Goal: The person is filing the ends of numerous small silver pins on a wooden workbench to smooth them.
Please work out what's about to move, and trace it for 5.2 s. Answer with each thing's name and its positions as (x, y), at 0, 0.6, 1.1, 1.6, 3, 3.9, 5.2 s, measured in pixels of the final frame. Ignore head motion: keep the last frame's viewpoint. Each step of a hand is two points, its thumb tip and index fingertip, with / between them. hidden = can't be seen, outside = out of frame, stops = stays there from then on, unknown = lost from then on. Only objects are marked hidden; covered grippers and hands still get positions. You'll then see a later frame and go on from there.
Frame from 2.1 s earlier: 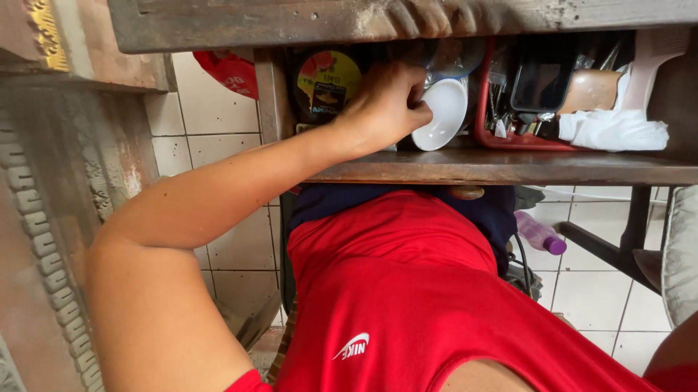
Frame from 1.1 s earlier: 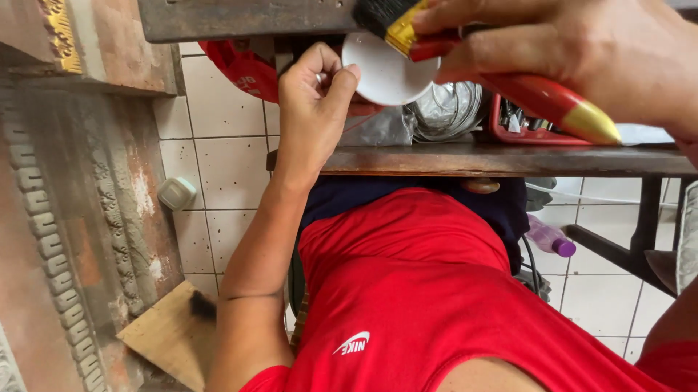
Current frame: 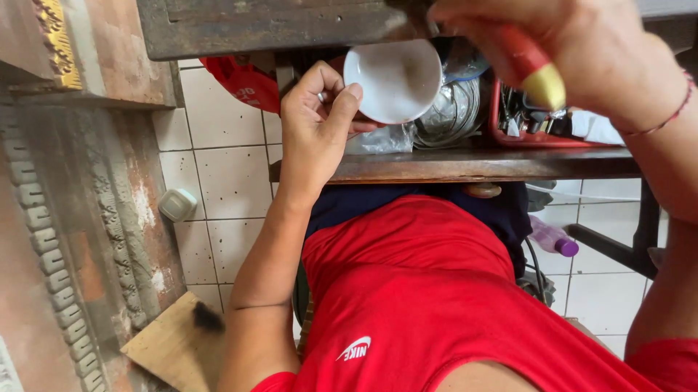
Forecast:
small white bowl: (393, 78) (398, 82) (400, 83) (401, 88) (456, 119) (458, 95) (458, 95)
red and yellow paintbrush: (502, 44) (581, 104) (566, 129) (446, 56) hidden hidden hidden
wooden drawer: (480, 166) (480, 166) (480, 166) (480, 166) (480, 166) (514, 152) (557, 103)
black-handled pointed pliers: hidden hidden hidden hidden outside hidden (606, 119)
left hand: (357, 86)/(346, 107) (364, 89)/(350, 108) (367, 90)/(355, 106) (369, 89)/(351, 110) (440, 111)/(423, 103) (398, 157)/(378, 113) (380, 95)/(354, 43)
right hand: (464, 47)/(446, 31) (535, 99)/(515, 95) (511, 84)/(501, 89) (444, 87)/(419, 79) unknown

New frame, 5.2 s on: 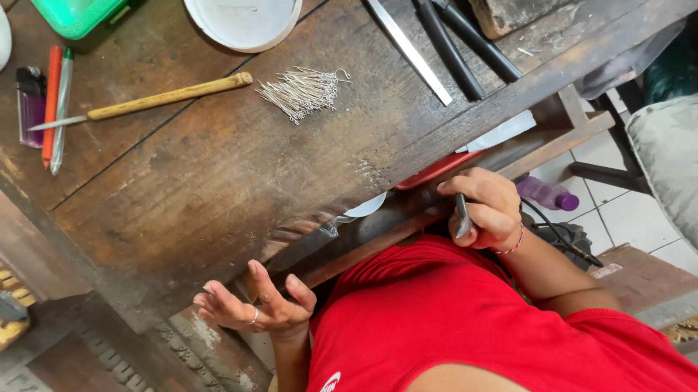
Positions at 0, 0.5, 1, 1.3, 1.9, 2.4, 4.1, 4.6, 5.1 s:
wooden drawer: (420, 221) (403, 222) (402, 223) (398, 222) (392, 226) stops
black-handled pointed pliers: (464, 216) (451, 191) (438, 192) (431, 196) (411, 209) (402, 217) (337, 194) (289, 137) (289, 133)
clear pen with green end: (61, 111) (61, 111) (61, 111) (61, 111) (61, 111) (61, 111) hidden (119, 134) (170, 132)
orange pencil: (51, 106) (51, 106) (51, 106) (51, 106) (51, 106) (51, 106) hidden (35, 175) (81, 176)
wooden-handled needle file: (147, 102) (147, 102) (147, 102) (147, 102) (147, 102) (147, 102) hidden (85, 106) (85, 106)
left hand: (289, 282)/(252, 262) (282, 273)/(253, 251) (273, 279)/(249, 254) (271, 281)/(244, 258) (269, 291)/(238, 262) (125, 113)/(121, 96) unknown
right hand: (469, 227)/(463, 213) (456, 203)/(459, 192) (456, 202)/(461, 182) (448, 198)/(453, 181) (435, 198)/(446, 178) (425, 201)/(433, 183) (404, 133)/(412, 121) (380, 97)/(377, 87) (382, 98)/(379, 86)

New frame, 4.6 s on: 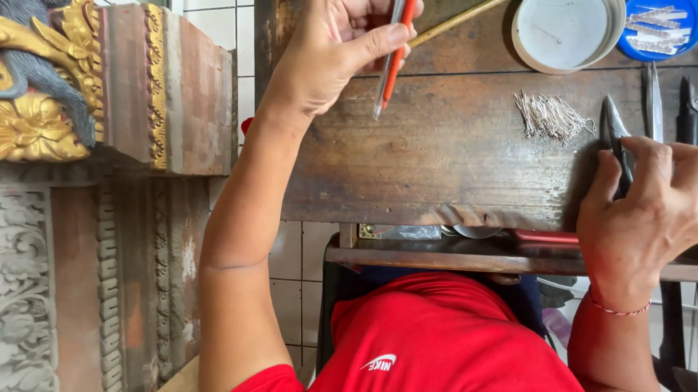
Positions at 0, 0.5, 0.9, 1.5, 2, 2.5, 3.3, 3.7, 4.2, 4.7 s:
black-handled pointed pliers: (616, 136) (624, 133) (609, 143) (638, 147) stops
clear pen with green end: (388, 60) (428, 79) (423, 87) (449, 33) (486, 105) (554, 89) (523, 101) (519, 94) (462, 82) (456, 75)
orange pencil: (398, 49) (443, 70) (466, 138) (466, 138) (466, 138) (466, 138) (466, 138) (466, 138) (466, 138) (475, 83)
hook-shaped silver pin: (589, 125) (589, 125) (589, 125) (589, 125) (515, 107) (583, 87) (538, 96) (536, 96) hidden hidden
left hand: (409, 31)/(416, 12) (449, 86)/(447, 67) (431, 50)/(436, 45) (440, 53)/(456, 48) (478, 113)/(485, 110) (585, 94)/(582, 98) (530, 93)/(542, 94) (531, 86)/(544, 95) (467, 107)/(460, 89) (450, 90)/(452, 78)
right hand: (614, 155)/(628, 145) (613, 156)/(625, 146) (614, 160)/(623, 151) (550, 156)/(558, 154) (512, 119)/(515, 94) (655, 81)/(599, 120) (573, 88)/(566, 96) (554, 89)/(567, 93) (522, 116)/(574, 100) (533, 120)/(566, 106)

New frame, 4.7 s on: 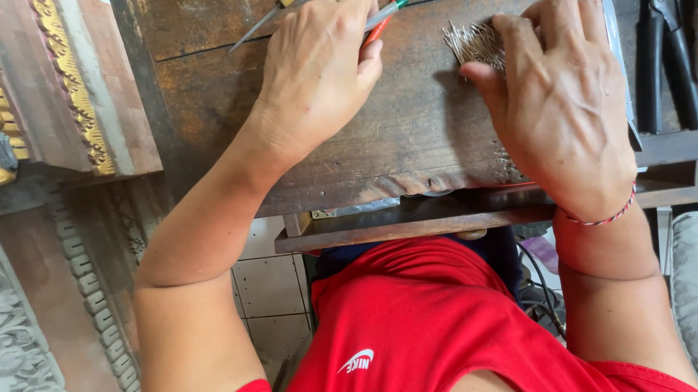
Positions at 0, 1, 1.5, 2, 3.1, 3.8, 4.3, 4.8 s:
clear pen with green end: (376, 17) (438, 64) (436, 76) (440, 63) (426, 38) (423, 45) (425, 55) (436, 5)
orange pencil: (376, 33) (332, 39) stops
straight silver pin: hidden hidden hidden hidden (487, 65) (492, 57) (472, 67) (506, 19)
left hand: (370, 39)/(366, 24) (436, 76)/(459, 32) (434, 85)/(426, 53) (450, 82)/(440, 14) (461, 53)/(447, 54) (477, 77)/(479, 78) (473, 73)/(460, 80) (433, 23)/(482, 1)
right hand: (472, 62)/(507, 38) (509, 74)/(494, 38) (499, 50)/(465, 32) (498, 52)/(469, 28) (508, 58)/(506, 67) (489, 68)/(486, 59) (466, 68)/(480, 82) (511, 29)/(515, 30)

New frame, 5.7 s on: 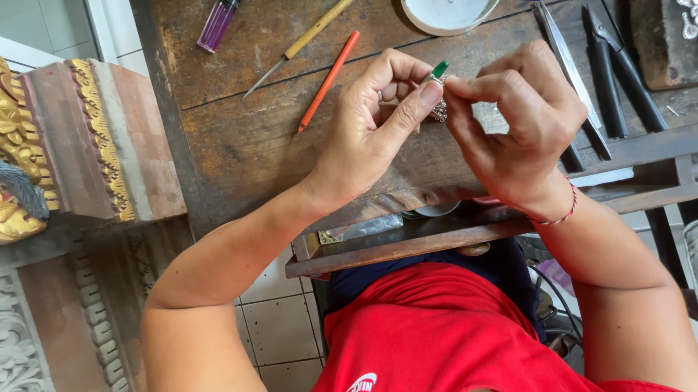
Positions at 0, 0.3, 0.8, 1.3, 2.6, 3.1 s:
black-handled pointed pliers: (589, 136) (589, 136) (589, 136) (554, 98) (503, 227) (507, 223)
clear pen with green end: (430, 82) (391, 75) (370, 90) (353, 75) (397, 232) (408, 216)
straight silver pin: (438, 79) (436, 90) (431, 89) (433, 62) (464, 209) (459, 197)
left hand: (438, 91)/(436, 90) (425, 79)/(430, 88) (418, 77)/(414, 85) (414, 64)/(411, 73) (450, 225)/(442, 226) (470, 220)/(475, 207)
right hand: (449, 78)/(456, 87) (442, 85)/(456, 90) (496, 61)/(516, 47) (549, 108)/(574, 116) (489, 217)/(478, 201) (495, 204)/(493, 192)

